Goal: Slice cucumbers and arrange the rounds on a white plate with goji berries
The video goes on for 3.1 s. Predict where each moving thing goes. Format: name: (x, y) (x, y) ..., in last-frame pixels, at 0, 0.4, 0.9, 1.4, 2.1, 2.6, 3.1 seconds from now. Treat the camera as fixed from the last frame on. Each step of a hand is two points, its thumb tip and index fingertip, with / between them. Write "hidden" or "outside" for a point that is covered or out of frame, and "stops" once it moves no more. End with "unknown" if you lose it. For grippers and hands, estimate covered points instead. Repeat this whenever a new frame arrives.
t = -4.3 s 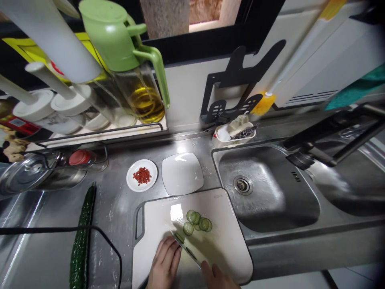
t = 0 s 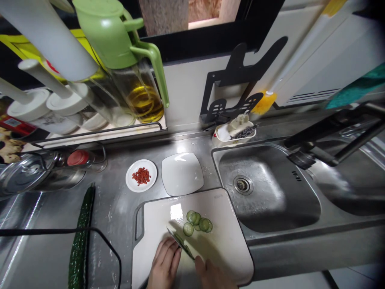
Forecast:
kitchen knife: hidden (180, 242) (179, 238) (178, 236) (188, 238) (191, 242) (213, 234)
partly cut cucumber: hidden hidden hidden hidden (142, 237) (135, 239) (131, 265)
left hand: (176, 251)/(180, 244) (176, 251)/(181, 244) (177, 252)/(181, 243) (177, 251)/(181, 242) (142, 242)/(138, 229) (140, 244)/(130, 231) (168, 215)/(162, 207)

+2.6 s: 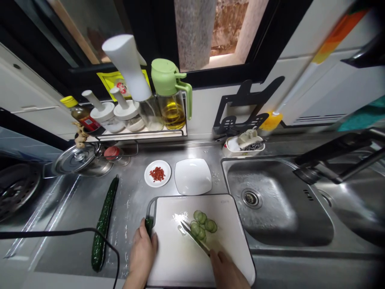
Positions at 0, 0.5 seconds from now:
kitchen knife: (196, 239) (218, 233)
partly cut cucumber: (148, 226) (145, 244)
left hand: (151, 231)/(144, 219) (178, 209)/(173, 202)
right hand: (223, 267)/(208, 254) (234, 255)/(224, 247)

